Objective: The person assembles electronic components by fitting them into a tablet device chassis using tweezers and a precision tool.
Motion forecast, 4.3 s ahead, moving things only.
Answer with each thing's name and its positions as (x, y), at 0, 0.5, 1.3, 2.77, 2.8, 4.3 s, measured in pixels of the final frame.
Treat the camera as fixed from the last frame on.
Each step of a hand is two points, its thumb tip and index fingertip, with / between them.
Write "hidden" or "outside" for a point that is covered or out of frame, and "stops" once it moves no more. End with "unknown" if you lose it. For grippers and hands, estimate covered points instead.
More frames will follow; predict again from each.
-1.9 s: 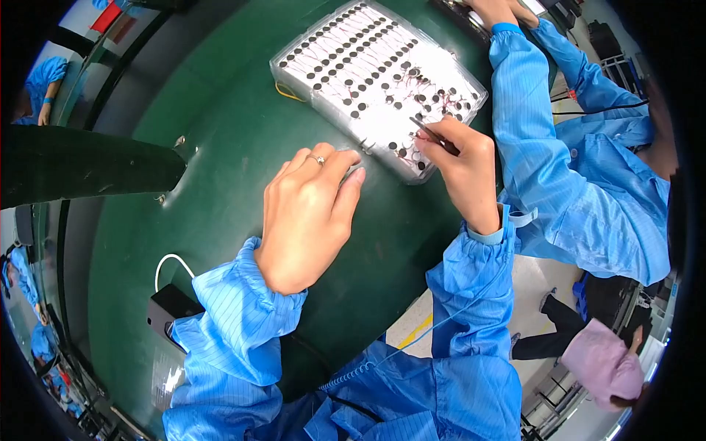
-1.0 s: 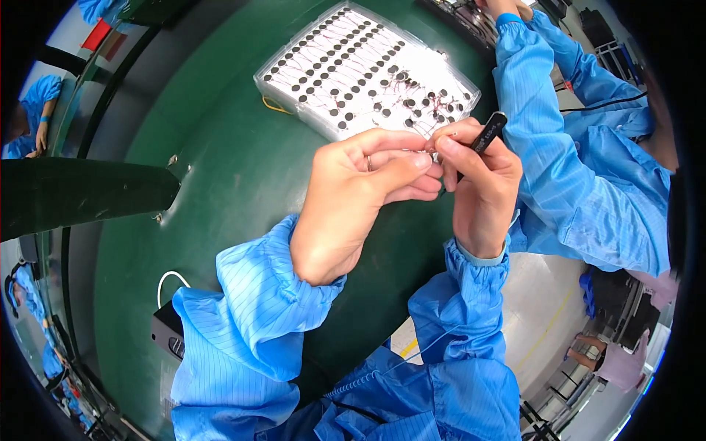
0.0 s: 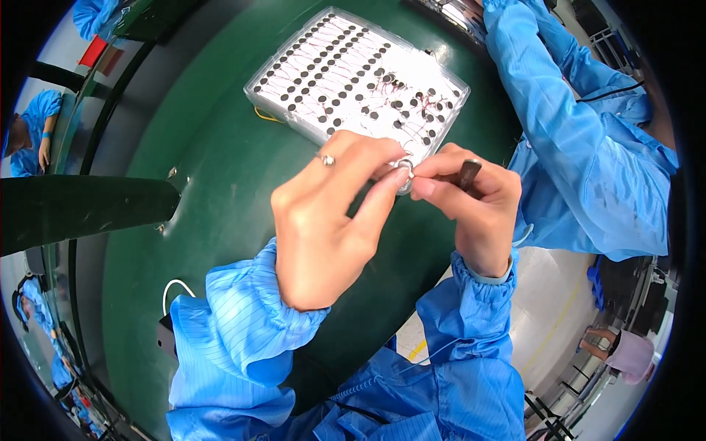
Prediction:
black tweezers: (468, 176) (445, 185) (477, 51) (407, 131) (406, 130) hidden
small round wired component: (405, 168) (405, 165) (454, 51) hidden hidden hidden
left hand: (392, 176)/(396, 158) (380, 188)/(394, 159) (297, 157)/(299, 152) (346, 245)/(353, 186) (347, 249)/(355, 190) (446, 225)/(438, 216)
right hand: (422, 185)/(418, 179) (418, 184)/(420, 172) (465, 55)/(461, 59) (407, 137)/(411, 126) (404, 137)/(408, 127) (470, 197)/(470, 171)

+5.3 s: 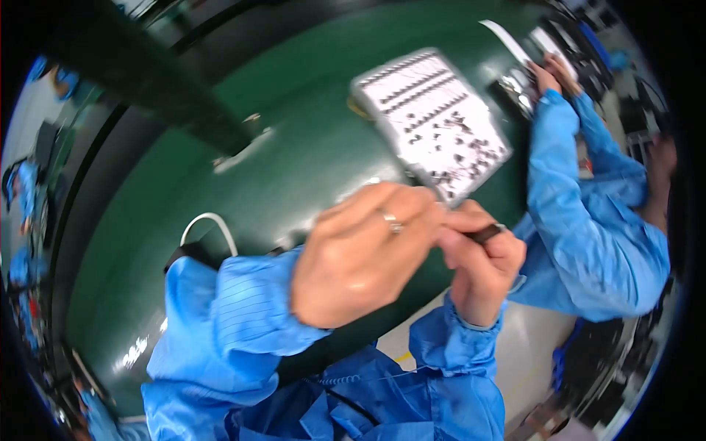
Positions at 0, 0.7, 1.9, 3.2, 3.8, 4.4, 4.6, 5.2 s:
black tweezers: (483, 234) (495, 208) (490, 159) (520, 187) (506, 205) (540, 163) (530, 156) (488, 167)
small round wired component: (441, 218) (458, 202) hidden hidden hidden hidden hidden hidden
small round wired component: hidden hidden (474, 164) (491, 162) (482, 177) (524, 152) hidden hidden
left hand: (423, 239)/(440, 215) (397, 185)/(413, 173) (395, 198)/(408, 184) (489, 160)/(491, 155) (462, 183)/(484, 165) (370, 189)/(371, 184) (347, 204)/(350, 200) (394, 204)/(395, 197)
right hand: (442, 235)/(439, 227) (474, 210)/(465, 204) (482, 163)/(484, 159) (493, 175)/(490, 173) (484, 190)/(487, 185) (526, 159)/(521, 158) (520, 159)/(517, 158) (482, 169)/(487, 164)

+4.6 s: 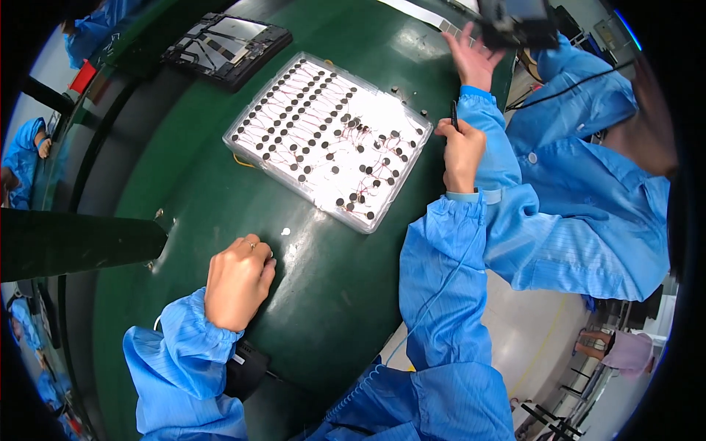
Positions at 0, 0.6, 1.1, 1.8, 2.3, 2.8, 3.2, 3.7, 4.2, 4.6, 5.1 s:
black tweezers: (455, 117) (404, 155) (408, 148) (400, 217) (414, 223) (415, 232) (461, 184) (467, 145) (390, 177) (380, 163) (400, 194)
small round wired component: hidden (395, 151) (391, 140) (346, 221) (359, 208) (376, 207) (427, 170) (439, 147) hidden hidden hidden
small round wired component: hidden hidden hidden hidden hidden hidden hidden hidden (365, 166) (365, 166) (351, 207)
left hand: (264, 264)/(265, 260) (297, 255)/(293, 250) (305, 259)/(302, 249) (341, 223)/(345, 203) (347, 216)/(350, 198) (352, 225)/(367, 205) (305, 220)/(307, 208) (279, 244)/(276, 238) (295, 243)/(288, 233) (303, 241)/(300, 231) (343, 221)/(338, 199)
right hand: (443, 125)/(441, 125) (398, 161)/(402, 153) (395, 152)/(396, 148) (381, 213)/(364, 217) (371, 232)/(370, 224) (384, 231)/(383, 218) (441, 180)/(430, 182) (456, 138)/(455, 138) (383, 181)/(391, 175) (378, 168)/(385, 168) (376, 194)/(363, 194)

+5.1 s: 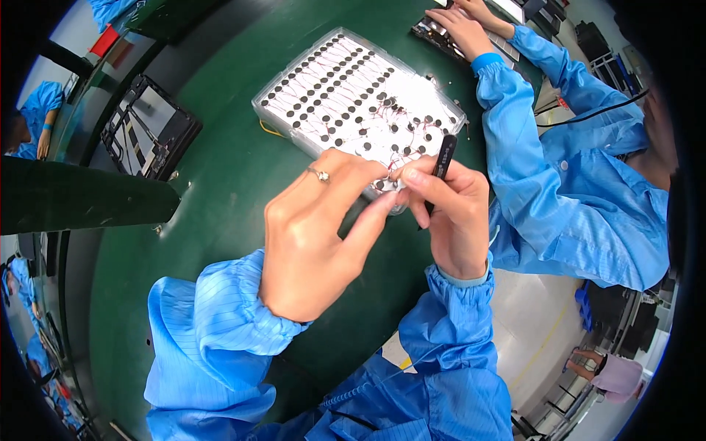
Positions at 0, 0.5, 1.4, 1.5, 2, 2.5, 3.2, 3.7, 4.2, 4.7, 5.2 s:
black tweezers: (438, 176) (443, 178) (434, 201) (429, 201) (437, 212) (470, 60) (420, 133) (451, 127) (418, 134) (422, 130) (446, 149)
small round wired component: (383, 184) (388, 181) (383, 198) (379, 194) (382, 205) (449, 65) hidden hidden hidden hidden hidden
small round wired component: hidden hidden hidden hidden hidden hidden hidden hidden hidden (395, 130) (402, 167)
left hand: (377, 197)/(377, 173) (374, 183)/(380, 165) (370, 201)/(372, 192) (364, 205)/(370, 193) (365, 207)/(374, 194) (300, 206)/(297, 204) (310, 214)/(308, 203) (336, 205)/(334, 199) (339, 221)/(336, 218) (333, 225)/(330, 218) (362, 208)/(358, 196)
right hand: (413, 173)/(399, 172) (407, 177)/(396, 166) (394, 209)/(390, 205) (390, 206)/(388, 202) (403, 214)/(403, 208) (457, 67)/(456, 66) (415, 137)/(418, 134) (428, 140)/(426, 135) (413, 139)/(418, 134) (409, 129)/(414, 132) (415, 156)/(406, 152)

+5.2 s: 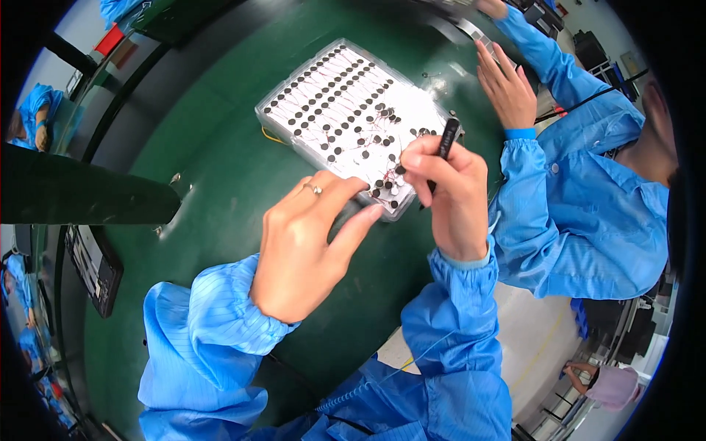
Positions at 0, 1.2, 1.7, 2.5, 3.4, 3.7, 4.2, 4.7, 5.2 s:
black tweezers: (442, 152) (425, 211) (408, 223) (481, 111) (408, 280) (373, 316) (413, 370) outside (92, 323)
small round wired component: (400, 170) (373, 201) (370, 203) (460, 130) hidden hidden hidden hidden hidden
left hand: (363, 208)/(359, 196) (353, 211)/(360, 192) (354, 210)/(359, 194) (281, 214)/(280, 212) (220, 239)/(224, 226) (96, 355)/(96, 341) (99, 414)/(102, 417) (165, 429)/(160, 429) (111, 359)/(95, 351)
right hand: (413, 159)/(404, 155) (382, 215)/(383, 214) (377, 214)/(379, 210) (470, 113)/(465, 116) (377, 275)/(368, 267) (364, 307)/(351, 298) (395, 354)/(393, 334) outside/(155, 433) (88, 329)/(87, 318)

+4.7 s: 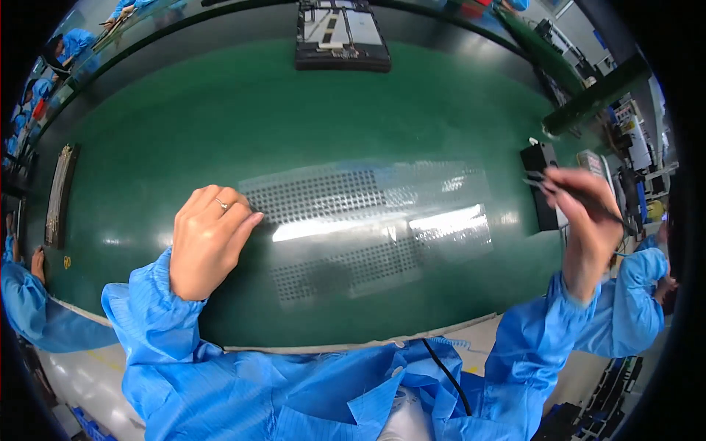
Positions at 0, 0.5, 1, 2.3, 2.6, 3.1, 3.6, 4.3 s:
black tweezers: (579, 198) (421, 43) (420, 47) (457, 204) (458, 205) (456, 203) (500, 128) (571, 158)
black tablet chassis: (340, 33) (340, 33) (363, 44) (401, 107) (401, 107) (401, 107) (413, 91) (477, 132)
left hand: (254, 222)/(248, 210) (300, 77)/(287, 50) (325, 72)/(326, 45) (366, 261)/(398, 218) unknown
right hand: (564, 195)/(565, 172) (409, 36)/(404, 34) (408, 42)/(405, 40) (437, 207)/(436, 196) (438, 211)/(438, 197) (437, 207)/(437, 196) (502, 122)/(494, 119) (580, 160)/(571, 147)

